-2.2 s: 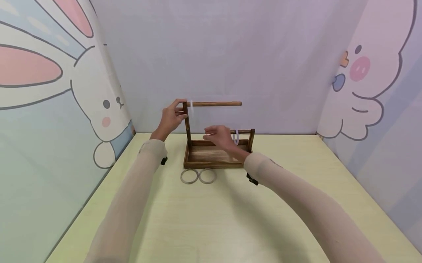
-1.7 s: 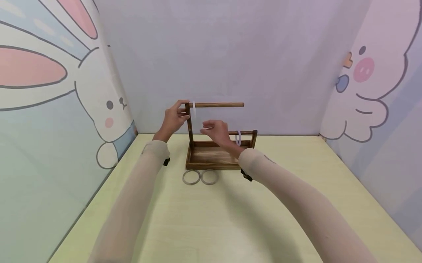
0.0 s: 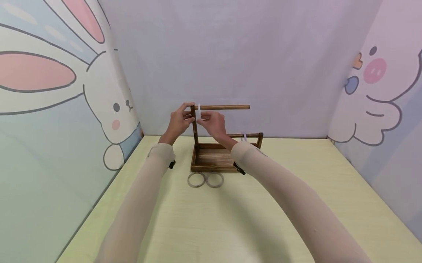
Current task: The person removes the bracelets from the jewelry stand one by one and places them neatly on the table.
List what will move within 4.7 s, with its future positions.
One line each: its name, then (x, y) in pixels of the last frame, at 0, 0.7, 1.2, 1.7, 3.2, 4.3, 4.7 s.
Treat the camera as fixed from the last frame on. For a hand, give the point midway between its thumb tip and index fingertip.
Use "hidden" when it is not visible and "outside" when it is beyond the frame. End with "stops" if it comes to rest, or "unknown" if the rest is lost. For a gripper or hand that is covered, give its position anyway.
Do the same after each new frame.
white bangle bracelet: (199, 114) (199, 113) (200, 114) (205, 114) (227, 113) (241, 113) (244, 113)
right hand: (197, 116) (199, 114) (202, 114) (209, 114) (233, 115) (246, 115) (251, 115)

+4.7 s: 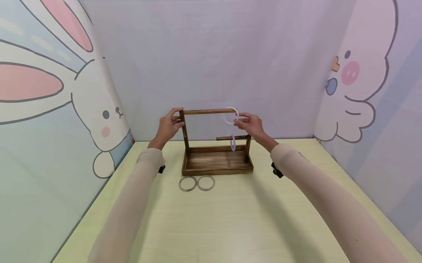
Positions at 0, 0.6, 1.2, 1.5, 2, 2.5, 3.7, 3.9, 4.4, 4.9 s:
white bangle bracelet: (231, 115) (236, 116) (241, 117) (243, 118) (241, 122) (239, 126) (233, 141) (233, 143) (230, 151) (228, 159)
right hand: (237, 117) (242, 117) (247, 118) (249, 120) (247, 124) (246, 127) (241, 143) (240, 145) (238, 154) (236, 163)

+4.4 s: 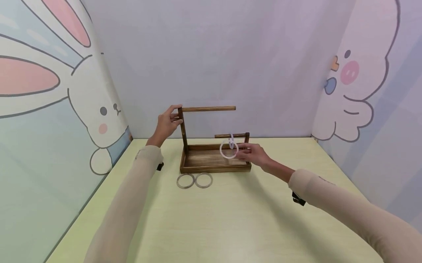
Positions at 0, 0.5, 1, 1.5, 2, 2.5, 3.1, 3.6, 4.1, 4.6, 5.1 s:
white bangle bracelet: (229, 150) (226, 158) (223, 168) (221, 176) (222, 178) stops
right hand: (236, 153) (234, 161) (230, 171) (229, 178) (229, 178) (231, 177) (231, 178) (232, 178) (235, 173) (235, 167) (236, 157)

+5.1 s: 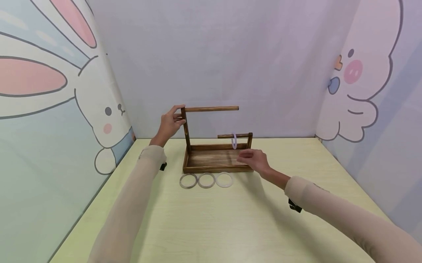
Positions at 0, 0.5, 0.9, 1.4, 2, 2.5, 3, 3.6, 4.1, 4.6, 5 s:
lavender bangle bracelet: (234, 142) (234, 142) (234, 142) (235, 141) (233, 141) (233, 141) (233, 142) (231, 142) (229, 142) (226, 142) (225, 142)
right hand: (239, 157) (240, 150) (237, 148) (234, 146) (236, 145) (237, 144) (237, 144) (236, 145) (234, 144) (231, 144) (229, 144)

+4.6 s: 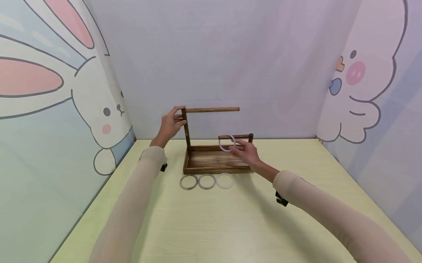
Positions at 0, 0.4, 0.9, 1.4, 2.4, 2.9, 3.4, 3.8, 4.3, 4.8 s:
lavender bangle bracelet: (227, 143) (225, 143) (223, 143) (221, 143) (226, 145) (230, 149) (234, 156) (237, 162) (241, 169) (242, 174)
right hand: (232, 145) (230, 145) (228, 146) (227, 146) (232, 148) (237, 151) (242, 157) (246, 163) (249, 170) (250, 175)

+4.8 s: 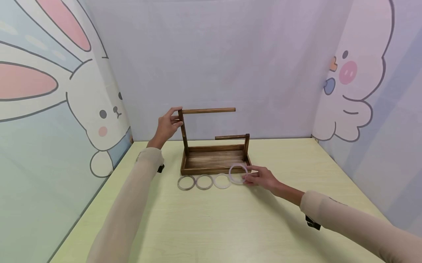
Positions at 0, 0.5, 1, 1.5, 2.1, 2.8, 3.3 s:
right hand: (246, 174) (246, 176) (248, 177) (249, 177) (250, 178) (251, 178) (255, 176)

